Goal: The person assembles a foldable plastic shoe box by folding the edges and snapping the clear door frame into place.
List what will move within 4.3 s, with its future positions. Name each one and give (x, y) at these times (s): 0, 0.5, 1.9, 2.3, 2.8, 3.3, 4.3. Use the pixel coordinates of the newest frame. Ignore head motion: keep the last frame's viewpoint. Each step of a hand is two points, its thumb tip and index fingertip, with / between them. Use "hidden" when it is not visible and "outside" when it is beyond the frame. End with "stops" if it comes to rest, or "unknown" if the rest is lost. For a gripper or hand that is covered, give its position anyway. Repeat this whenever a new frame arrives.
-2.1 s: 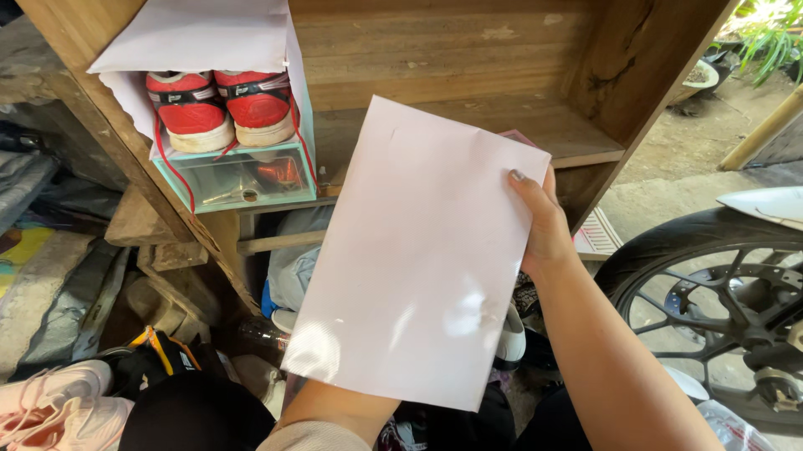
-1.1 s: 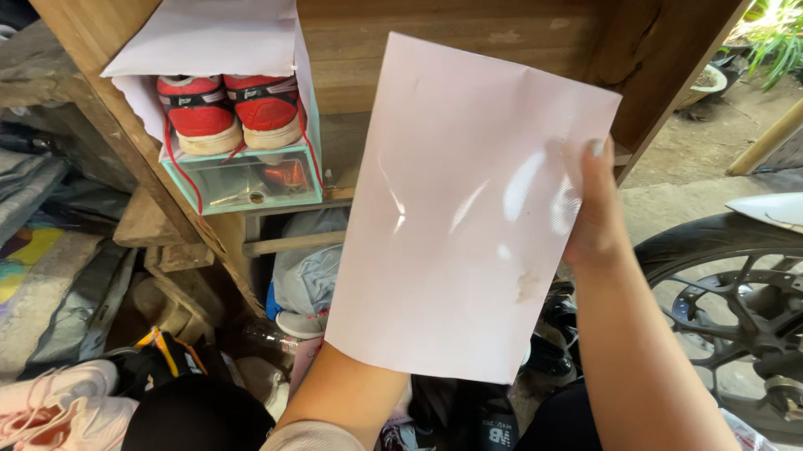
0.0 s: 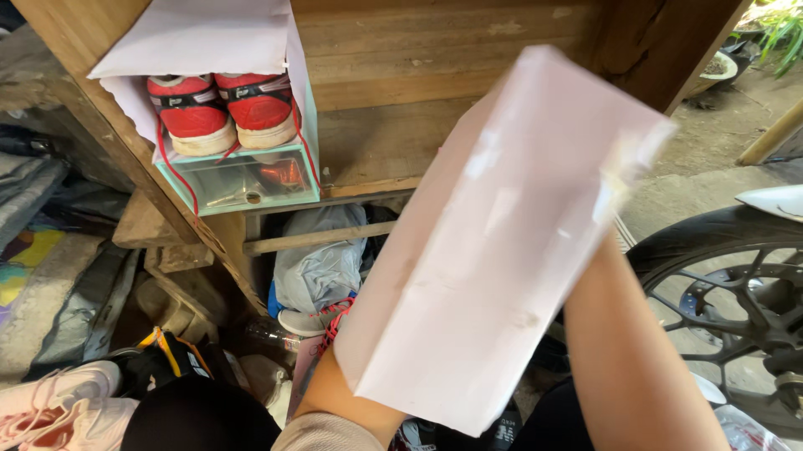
pale pink plastic shoe box body: (496, 244) (431, 216) (608, 135) (594, 173) (542, 182) (473, 141) (398, 160)
left hand: (502, 234)/(496, 212) (474, 243)/(468, 224) (470, 271)/(421, 198) (466, 249)/(452, 186) (412, 178)/(417, 143) (364, 152)/(362, 112) (451, 198)/(430, 178)
right hand: (579, 132)/(537, 111) (550, 142)/(513, 137) (589, 136)/(541, 109) (583, 155)/(538, 138) (597, 123)/(550, 110) (557, 182)/(564, 99) (470, 161)/(473, 131)

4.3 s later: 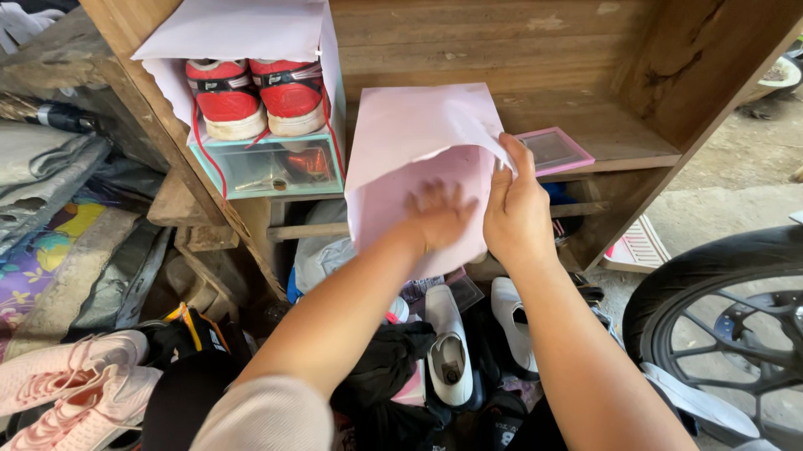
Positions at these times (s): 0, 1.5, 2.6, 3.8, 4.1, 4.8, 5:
pale pink plastic shoe box body: (423, 163) (401, 172) (365, 117) (325, 125) stops
clear door with pink frame: (552, 150) (552, 150) (538, 150) (404, 204) (405, 210) (378, 175) (380, 175)
left hand: (476, 204)/(456, 181) (367, 251)/(328, 196) (375, 169)/(370, 129) (379, 185)/(394, 181) (378, 182)/(391, 190) (341, 153)/(368, 151) (341, 150)/(377, 152)
right hand: (500, 169)/(505, 138) (517, 244)/(522, 232) (537, 164)/(532, 166) (465, 203)/(452, 192) (462, 205)/(439, 193) (450, 216)/(428, 206) (447, 225)/(423, 216)

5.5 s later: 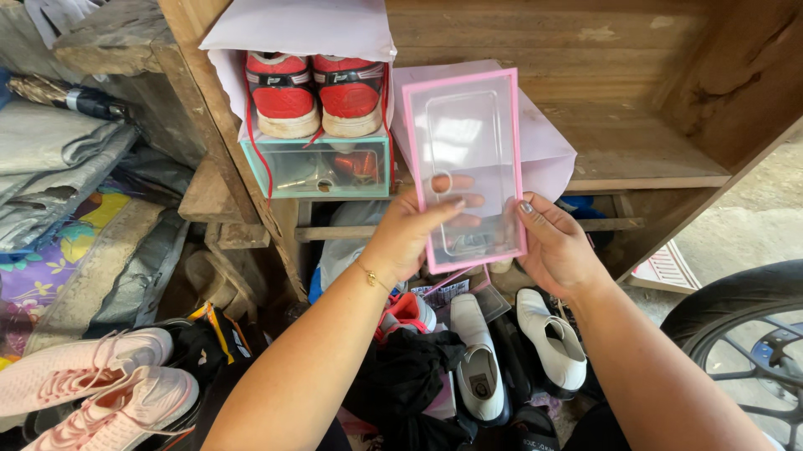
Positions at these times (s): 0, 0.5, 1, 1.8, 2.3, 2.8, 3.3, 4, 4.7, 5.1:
clear door with pink frame: (464, 170) (496, 202) (512, 198) (488, 176) (516, 175) (500, 172) (515, 290) (513, 208) (509, 180) (499, 157)
left hand: (458, 206)/(468, 185) (475, 204)/(482, 206) (472, 214)/(484, 215) (473, 208)/(479, 198) (485, 222)/(488, 210) (427, 195)/(423, 183) (444, 274)/(462, 224) (439, 239)/(454, 205) (431, 201)/(449, 193) (422, 188)/(435, 205)
right hand: (527, 204)/(510, 204) (543, 191)/(532, 198) (553, 186)/(548, 179) (486, 228)/(486, 202) (496, 228)/(512, 214) (584, 194)/(587, 174) (544, 243)/(531, 232) (572, 201)/(627, 156) (653, 203)/(586, 198) (582, 192)/(554, 202)

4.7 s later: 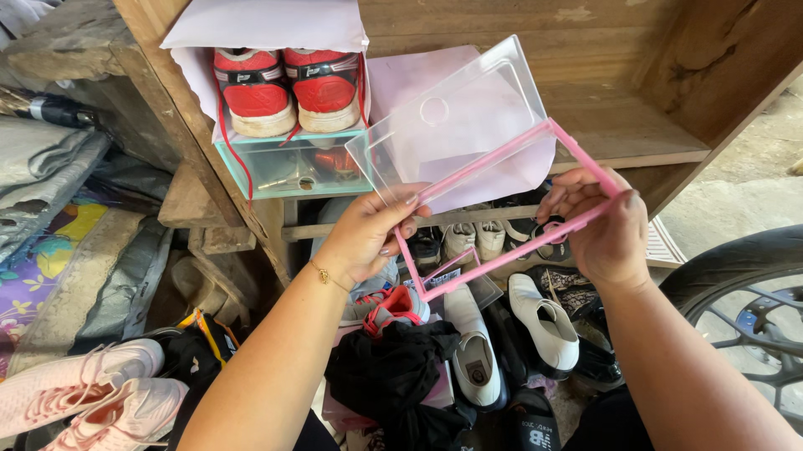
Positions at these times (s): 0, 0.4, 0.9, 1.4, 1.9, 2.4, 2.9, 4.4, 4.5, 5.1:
pale pink plastic shoe box body: (458, 125) (458, 125) (458, 124) (522, 90) (433, 300) (375, 333) (354, 336) (372, 326) (376, 327) (383, 311)
clear door with pink frame: (483, 175) (472, 153) (509, 218) (421, 78) (352, 132) (356, 208) (351, 216) (357, 232) (362, 233) (372, 237)
left hand: (409, 200)/(427, 191) (399, 188)/(414, 204) (428, 226)/(437, 196) (337, 160)/(335, 133) (295, 182)/(281, 155) (327, 241)/(311, 227) (321, 242)/(312, 233) (323, 249)/(311, 239) (328, 252)/(314, 240) (344, 259)/(327, 248)
right hand: (627, 190)/(562, 189) (559, 182)/(533, 193) (485, 204)/(479, 205) (581, 130)/(566, 131) (542, 195)/(534, 196) (473, 241)/(451, 226) (450, 246)/(444, 253) (452, 247)/(449, 258) (452, 247)/(451, 256) (449, 245)/(440, 238)

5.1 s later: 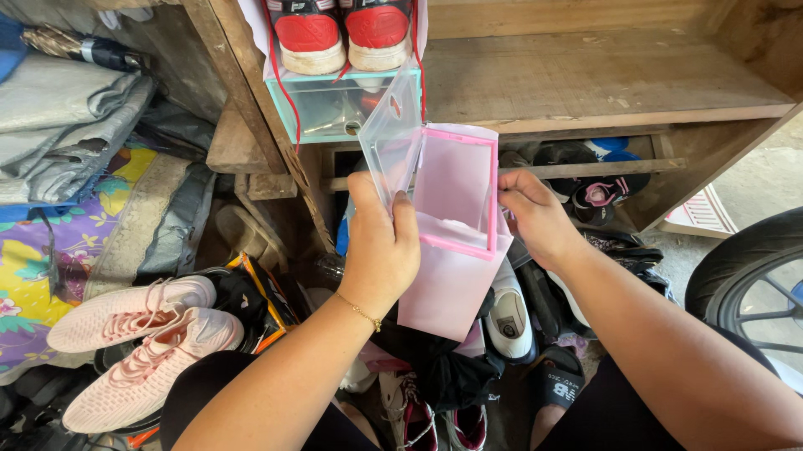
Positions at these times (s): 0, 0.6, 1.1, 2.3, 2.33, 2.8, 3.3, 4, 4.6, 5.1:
pale pink plastic shoe box body: (454, 236) (453, 234) (451, 229) (442, 223) (442, 223) (443, 227) (442, 227) (455, 231) (459, 234) (463, 227)
clear door with pink frame: (429, 175) (443, 184) (450, 162) (442, 145) (439, 147) (438, 159) (434, 166) (456, 180) stops
left hand: (400, 197)/(383, 185) (410, 213)/(396, 198) (420, 207)/(401, 193) (407, 198)/(393, 174) (407, 197)/(394, 178) (402, 194)/(392, 172) (399, 197)/(385, 177) (418, 212)/(411, 186) (421, 218)/(420, 179) (423, 219)/(420, 175)
right hand: (500, 195)/(490, 188) (514, 167)/(518, 151) (500, 149)/(471, 143) (492, 162)/(484, 145) (495, 159)/(486, 144) (499, 155)/(485, 142) (499, 160)/(511, 135) (487, 178)/(477, 143) (500, 172)/(489, 138) (522, 208)/(485, 160)

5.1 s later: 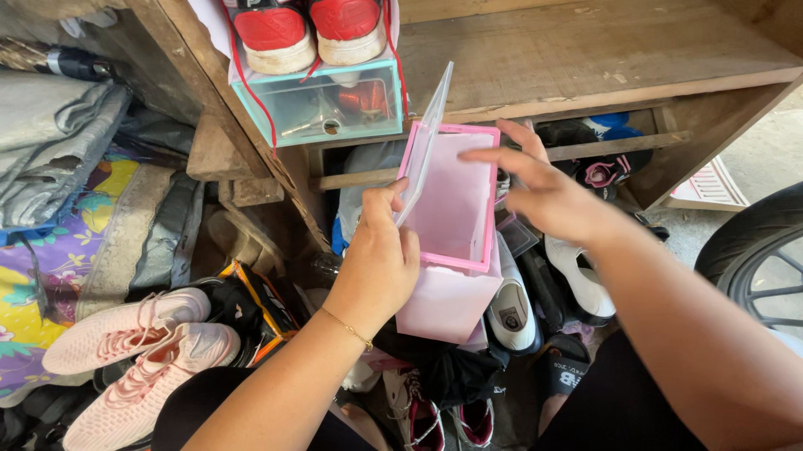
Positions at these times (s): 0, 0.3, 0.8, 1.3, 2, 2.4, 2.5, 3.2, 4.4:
pale pink plastic shoe box body: (449, 238) (451, 237) (456, 232) (455, 232) (459, 229) (457, 226) (457, 227) (462, 225) (483, 190)
clear door with pink frame: (443, 185) (445, 183) (458, 179) (454, 178) (459, 176) (457, 163) (457, 165) (464, 158) (477, 175)
left hand: (405, 232)/(396, 184) (410, 223)/(397, 195) (419, 220)/(413, 175) (410, 213)/(399, 187) (415, 217)/(400, 195) (411, 211)/(402, 192) (411, 212)/(406, 180) (419, 214)/(413, 193) (492, 282)/(483, 239)
right hand: (515, 210)/(470, 160) (500, 291)/(465, 249) (497, 287)/(495, 265) (493, 291)/(489, 272) (498, 281)/(484, 263) (500, 274)/(482, 252) (500, 274)/(485, 253) (508, 269)/(490, 256) (502, 278)/(454, 227)

